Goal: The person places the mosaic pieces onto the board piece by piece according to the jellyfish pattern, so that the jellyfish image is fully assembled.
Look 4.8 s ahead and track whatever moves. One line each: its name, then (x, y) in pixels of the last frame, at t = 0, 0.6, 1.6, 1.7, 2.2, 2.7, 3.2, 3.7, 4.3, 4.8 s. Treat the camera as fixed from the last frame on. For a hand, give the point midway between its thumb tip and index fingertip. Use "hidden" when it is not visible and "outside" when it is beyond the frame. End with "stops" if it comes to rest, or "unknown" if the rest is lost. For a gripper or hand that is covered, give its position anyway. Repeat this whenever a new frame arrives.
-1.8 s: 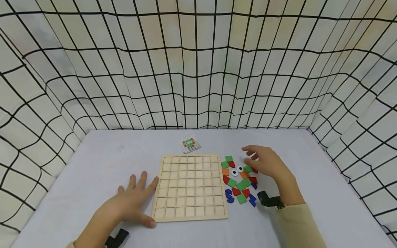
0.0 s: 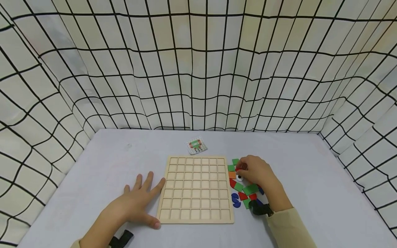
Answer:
red quarter-circle tile: (239, 167) (235, 165) (225, 162) (223, 160) (212, 168) stops
right hand: (229, 170) (225, 166) (214, 162) (212, 161) (205, 165) (204, 166) (205, 167) (212, 160) (228, 157) (227, 159)

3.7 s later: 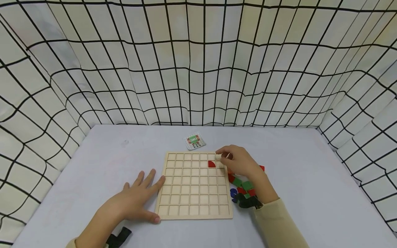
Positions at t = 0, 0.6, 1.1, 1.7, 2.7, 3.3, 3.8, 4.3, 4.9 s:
green square tile: (234, 157) (234, 157) (234, 157) (234, 158) (237, 164) (237, 164) (233, 159) (228, 161) (214, 163)
right hand: (211, 156) (227, 153) (226, 155) (226, 158) (227, 164) (229, 162) (226, 157) (220, 158) (206, 161)

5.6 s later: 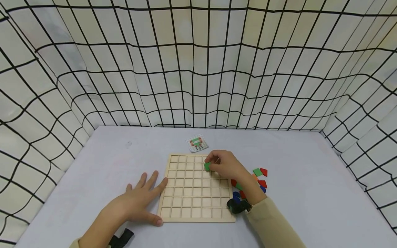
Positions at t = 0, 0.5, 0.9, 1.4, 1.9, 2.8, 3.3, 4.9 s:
right hand: (200, 164) (199, 164) (198, 164) (198, 165) (206, 164) (236, 159) (228, 163) (225, 168)

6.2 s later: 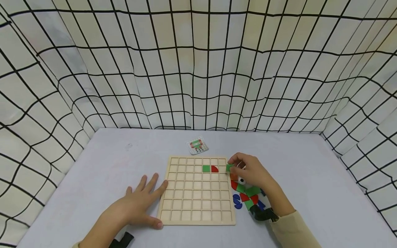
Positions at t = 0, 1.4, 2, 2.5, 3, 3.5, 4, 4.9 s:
green square tile: (230, 169) (201, 166) (198, 169) stops
right hand: (222, 166) (194, 164) (191, 166) (190, 165) (191, 167) (219, 159) (242, 157) (248, 169)

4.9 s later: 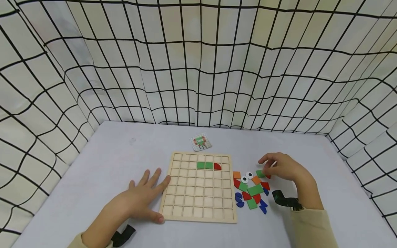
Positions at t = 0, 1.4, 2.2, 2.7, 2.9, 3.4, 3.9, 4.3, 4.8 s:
green square tile: (261, 174) (256, 167) (235, 155) (221, 156) (213, 155) (196, 162) (193, 164) stops
right hand: (252, 168) (246, 166) (227, 151) (213, 153) (206, 153) (190, 160) (187, 162) (185, 162) (183, 164)

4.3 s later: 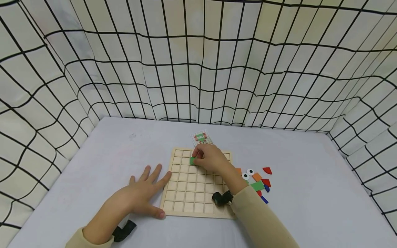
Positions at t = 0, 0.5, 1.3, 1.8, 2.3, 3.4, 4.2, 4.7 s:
red quarter-circle tile: (267, 170) (267, 170) (267, 170) (267, 170) (267, 170) (268, 169) (264, 165) (254, 159)
right hand: (186, 159) (185, 160) (207, 158) (231, 153) (245, 155) (256, 170) (253, 167) (243, 158)

